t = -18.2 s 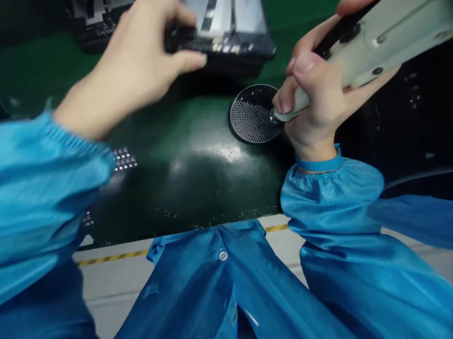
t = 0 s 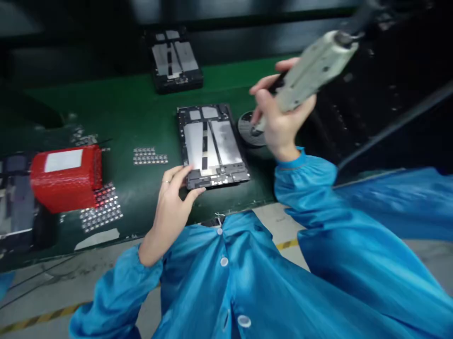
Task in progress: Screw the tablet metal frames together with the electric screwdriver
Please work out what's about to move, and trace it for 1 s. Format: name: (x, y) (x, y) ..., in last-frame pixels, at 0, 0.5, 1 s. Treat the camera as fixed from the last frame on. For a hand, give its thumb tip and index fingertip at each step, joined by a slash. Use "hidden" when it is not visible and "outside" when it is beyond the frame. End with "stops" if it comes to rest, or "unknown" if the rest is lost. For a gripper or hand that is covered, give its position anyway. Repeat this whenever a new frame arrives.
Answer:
black and silver tablet frame on fixture: (211, 146) (80, 53) (88, 66)
left hand: (203, 187)/(192, 162) (66, 88)/(46, 65) (169, 92)/(157, 72)

